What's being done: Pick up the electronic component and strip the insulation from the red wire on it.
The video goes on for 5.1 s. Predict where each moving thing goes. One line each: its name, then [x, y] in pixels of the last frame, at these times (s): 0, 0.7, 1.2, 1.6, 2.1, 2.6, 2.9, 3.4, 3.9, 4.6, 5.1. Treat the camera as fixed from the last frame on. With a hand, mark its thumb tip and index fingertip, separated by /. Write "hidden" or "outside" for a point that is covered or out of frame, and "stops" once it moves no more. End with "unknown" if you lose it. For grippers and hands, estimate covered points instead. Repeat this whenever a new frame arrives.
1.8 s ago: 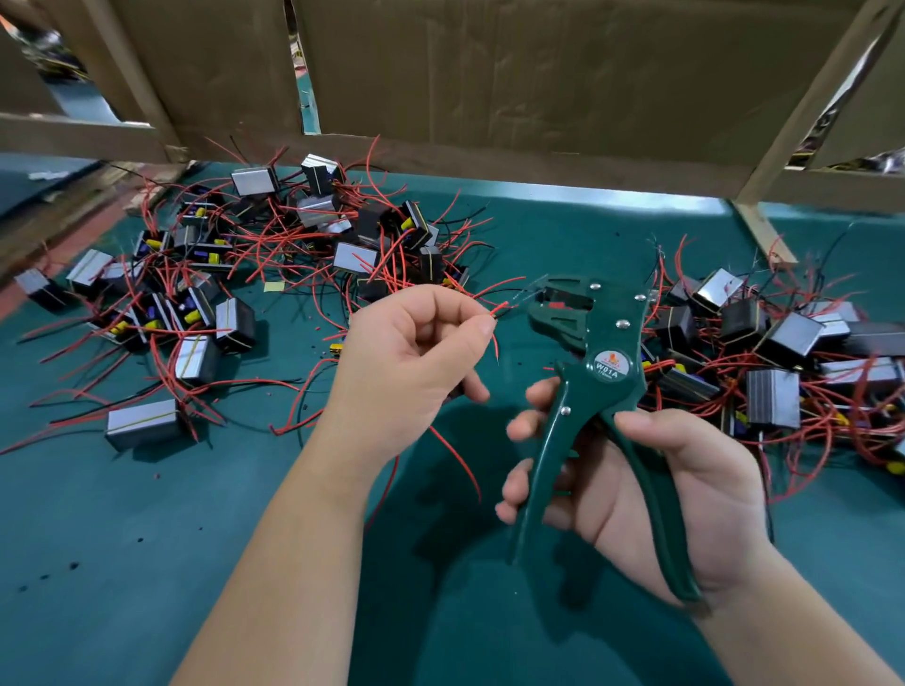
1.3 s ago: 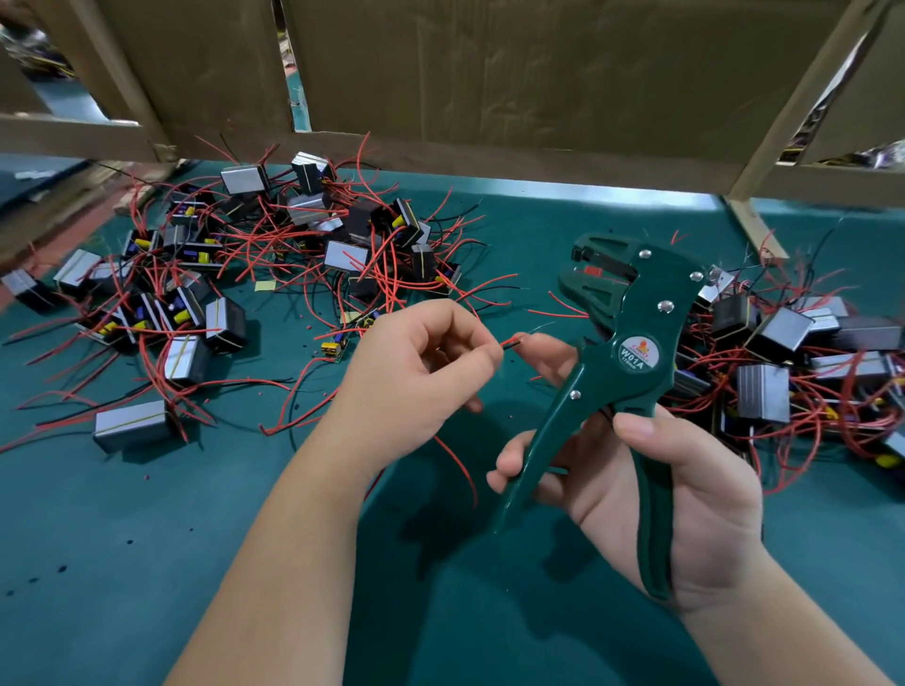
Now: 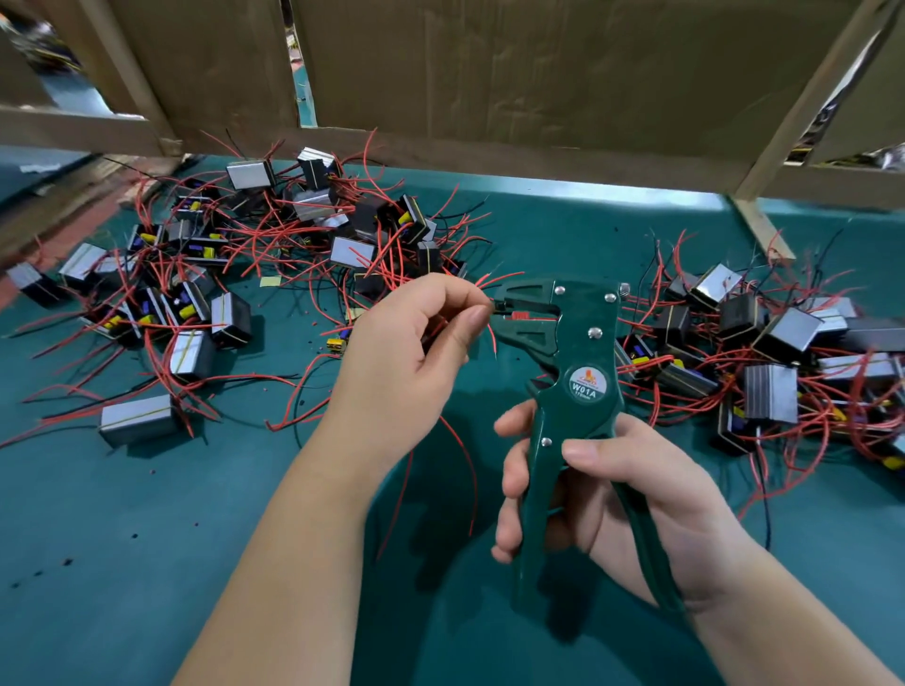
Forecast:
green wire stripper: [581, 399] [586, 397] [604, 379] [587, 391] [582, 403] [583, 403] [614, 379] [554, 404] [762, 331] [790, 352] [695, 372]
black component with red wires: hidden hidden hidden hidden hidden hidden hidden hidden [455, 330] [453, 287] [457, 325]
left hand: [481, 306]/[493, 311] [473, 303]/[489, 306] [442, 287]/[450, 284] [479, 302]/[486, 313] [484, 314]/[494, 313] [486, 323]/[493, 319] [490, 328]/[516, 306] [454, 279]/[459, 244] [353, 271]/[362, 248] [461, 300]/[458, 281] [481, 298]/[494, 349]
right hand: [557, 458]/[485, 428] [549, 454]/[506, 440] [586, 393]/[526, 404] [589, 440]/[496, 426] [560, 456]/[498, 442] [548, 467]/[513, 449] [563, 418]/[554, 424] [551, 460]/[446, 430] [696, 361]/[674, 289] [702, 375]/[695, 322] [620, 416]/[600, 328]

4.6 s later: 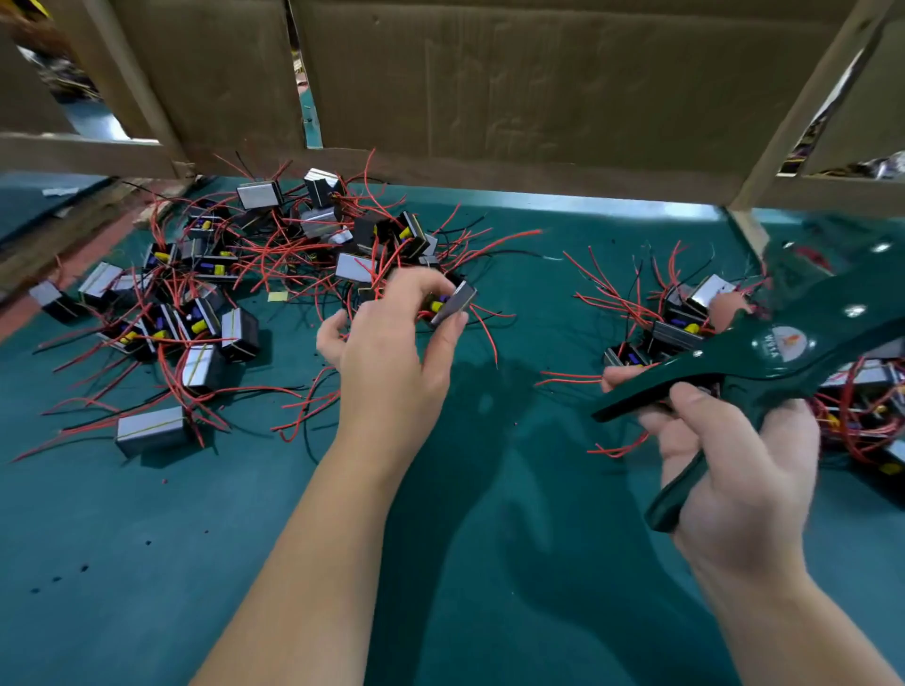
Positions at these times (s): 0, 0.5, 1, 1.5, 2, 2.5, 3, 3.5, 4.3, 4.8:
green wire stripper: [766, 361] [680, 380] [593, 399] [628, 377] [599, 384] [581, 405] [585, 414] [611, 381] [576, 415] [595, 388]
black component with red wires: [450, 301] [453, 338] [457, 380] [479, 430] [423, 415] [415, 414] [416, 415] [419, 410] [428, 409] [446, 402]
left hand: [458, 313]/[455, 296] [476, 311]/[490, 360] [457, 306]/[482, 315] [516, 362]/[524, 371] [469, 311]/[489, 326] [476, 326]/[481, 332] [481, 332]/[492, 346] [474, 319]/[486, 340] [481, 320]/[485, 328] [448, 300]/[473, 344]
right hand: [686, 384]/[677, 333] [609, 423]/[590, 339] [548, 461]/[502, 388] [585, 432]/[541, 351] [604, 434]/[505, 390] [568, 459]/[488, 434] [564, 465]/[506, 459] [618, 398]/[528, 390] [537, 458]/[503, 458] [602, 427]/[508, 397]

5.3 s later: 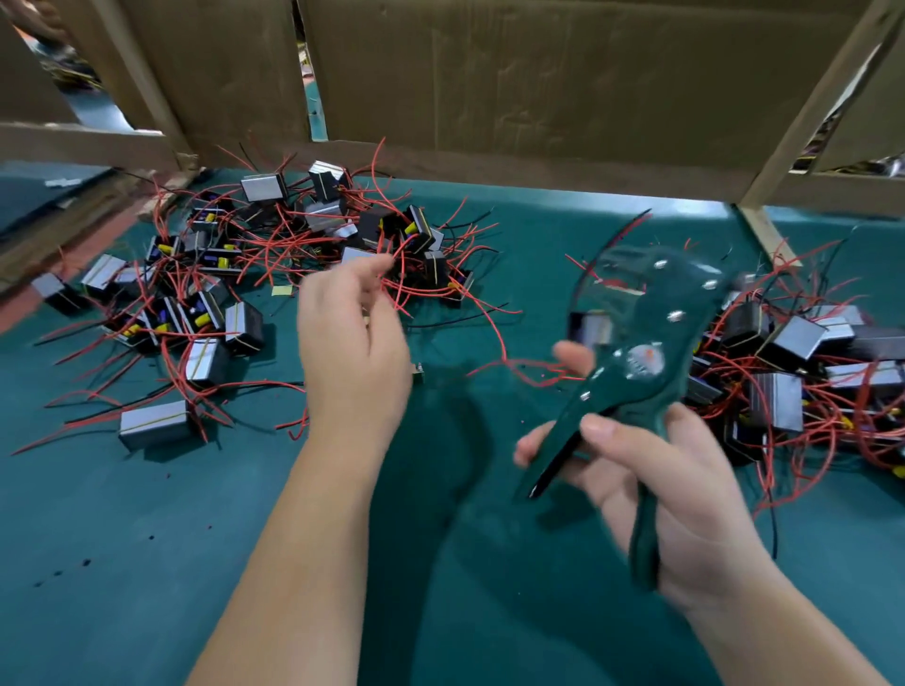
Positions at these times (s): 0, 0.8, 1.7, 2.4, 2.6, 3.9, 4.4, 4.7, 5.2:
green wire stripper: [633, 376] [704, 357] [679, 364] [674, 366] [675, 366] [598, 396] [588, 398] [584, 399] [590, 409]
black component with red wires: [591, 331] [624, 361] hidden hidden hidden hidden hidden hidden hidden
black component with red wires: hidden hidden hidden [345, 327] [279, 269] hidden [430, 403] [440, 391] hidden
black component with red wires: [243, 327] [243, 327] [350, 321] [371, 328] stops
left hand: [372, 296]/[383, 259] [404, 309]/[368, 256] [360, 309]/[351, 275] [342, 314]/[343, 334] [281, 275]/[257, 256] [483, 327]/[503, 320] [492, 331]/[493, 322] [476, 329]/[507, 304] [492, 336]/[498, 334]
right hand: [560, 433]/[554, 368] [647, 388]/[642, 357] [630, 409]/[624, 356] [622, 411]/[615, 335] [622, 410]/[615, 333] [622, 429]/[501, 419] [615, 430]/[496, 423] [613, 420]/[493, 424] [594, 443]/[500, 437]

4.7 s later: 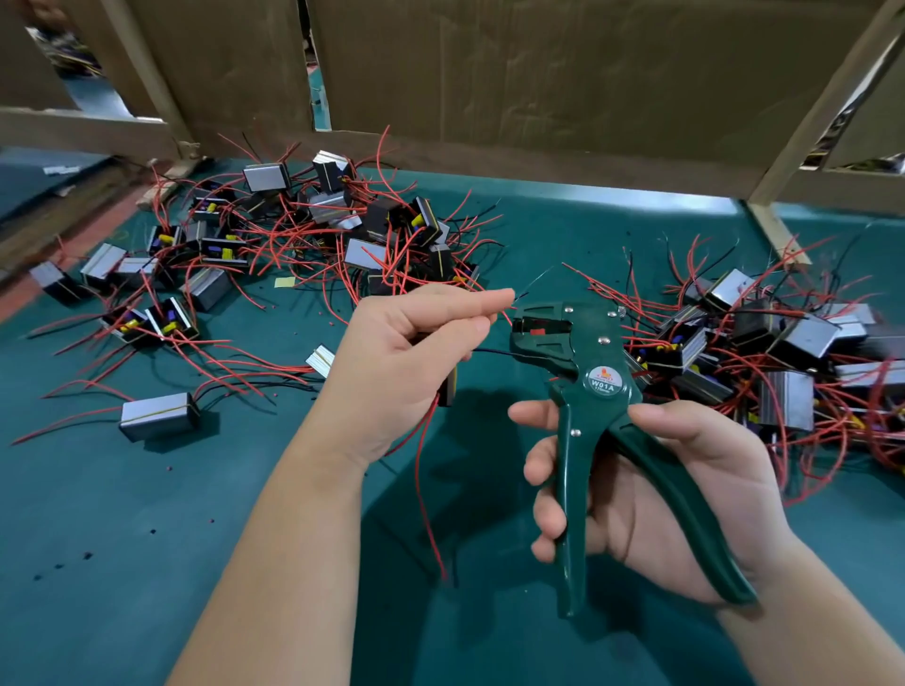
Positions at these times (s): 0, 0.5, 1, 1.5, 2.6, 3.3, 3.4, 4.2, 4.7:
green wire stripper: [597, 396] [604, 406] [605, 409] [652, 371] [612, 413] [569, 413] [605, 396] [712, 366] [681, 371]
black component with red wires: [447, 386] hidden hidden hidden hidden [496, 375] [517, 349] [647, 326] [647, 326]
black component with red wires: [379, 321] [379, 321] [379, 321] [379, 321] [379, 321] [379, 321] [379, 321] [378, 286] [429, 315]
left hand: [484, 323]/[517, 298] [500, 331]/[507, 328] [494, 326]/[505, 322] [501, 335]/[500, 365] [497, 325]/[502, 334] [500, 304]/[536, 294] [477, 284]/[501, 269] [398, 286]/[383, 294] [463, 276]/[458, 255]
right hand: [628, 418]/[502, 420] [609, 441]/[509, 434] [579, 451]/[526, 450] [650, 354]/[572, 375] [591, 436]/[541, 463] [554, 482]/[469, 418] [579, 464]/[509, 391] [657, 392]/[642, 338] [634, 411]/[586, 346]

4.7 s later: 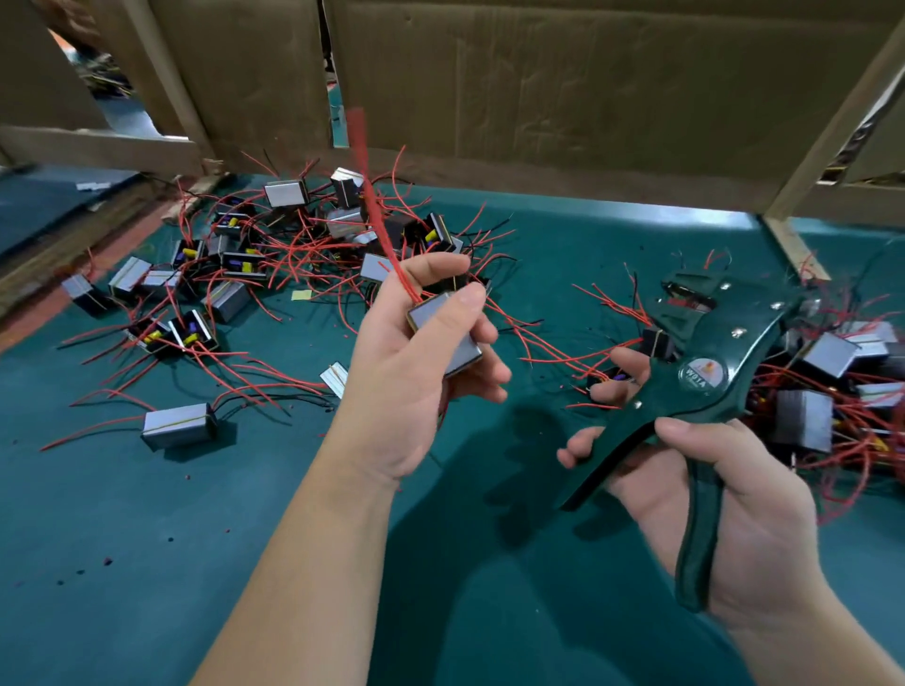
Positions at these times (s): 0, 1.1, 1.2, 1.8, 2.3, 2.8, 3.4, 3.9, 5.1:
green wire stripper: [694, 389] [613, 409] [616, 407] [647, 396] [621, 419] [614, 428] [619, 422] [646, 397] [611, 428]
black component with red wires: [445, 334] [494, 409] [502, 413] [460, 388] hidden hidden hidden hidden hidden
left hand: [478, 293]/[473, 272] [442, 345]/[408, 231] [490, 393]/[544, 310] [481, 301]/[493, 330] [509, 320]/[528, 336] [513, 329]/[527, 339] [509, 334]/[523, 343] [479, 329]/[490, 366] [519, 333]/[530, 333]
right hand: [647, 429]/[598, 362] [643, 448]/[511, 417] [656, 445]/[515, 412] [660, 447]/[553, 402] [608, 469]/[526, 451] [590, 475]/[528, 465] [590, 429]/[544, 467] [642, 407]/[584, 410] [567, 469]/[532, 465]

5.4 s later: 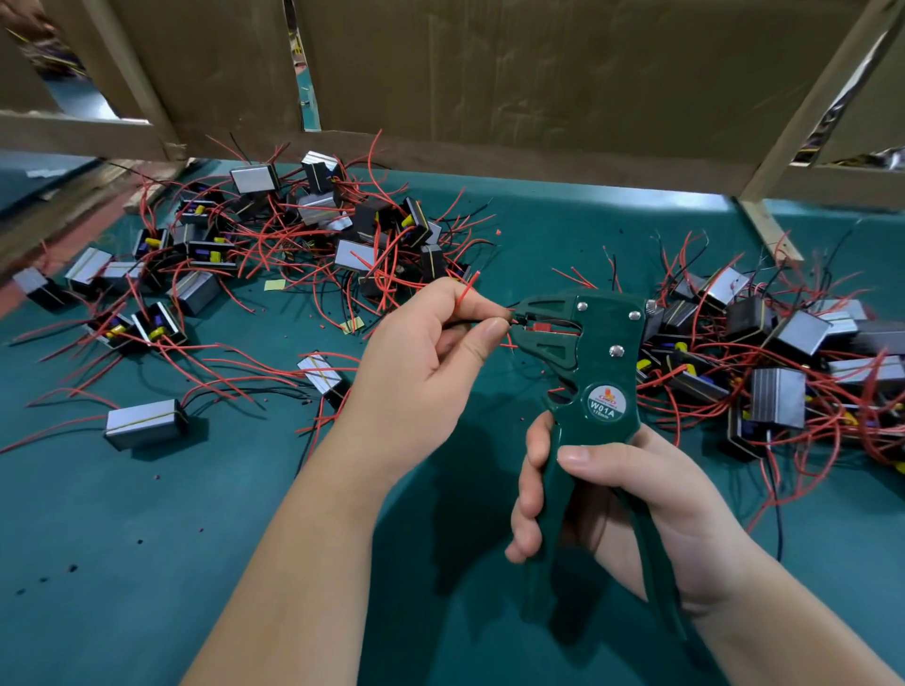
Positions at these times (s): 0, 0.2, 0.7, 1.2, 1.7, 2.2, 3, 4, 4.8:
green wire stripper: [600, 417] [596, 418] [607, 397] [538, 434] [588, 410] [765, 345] [721, 357] [641, 374] [658, 346]
black component with red wires: hidden hidden hidden [494, 393] [520, 365] [719, 294] hidden hidden hidden
black component with red wires: hidden hidden hidden hidden hidden hidden [503, 308] hidden [428, 355]
left hand: [500, 322]/[506, 326] [500, 326]/[505, 333] [492, 332]/[518, 303] [441, 281]/[455, 287] [412, 270]/[420, 289] [362, 272]/[384, 284] [370, 271]/[374, 226] [433, 363]/[468, 326] [439, 352]/[451, 306]
right hand: [555, 469]/[523, 462] [553, 469]/[517, 462] [542, 431]/[546, 434] [500, 508]/[452, 432] [552, 480]/[479, 405] [687, 371]/[678, 310] [661, 398]/[652, 309] [605, 435]/[549, 347] [611, 369]/[623, 365]

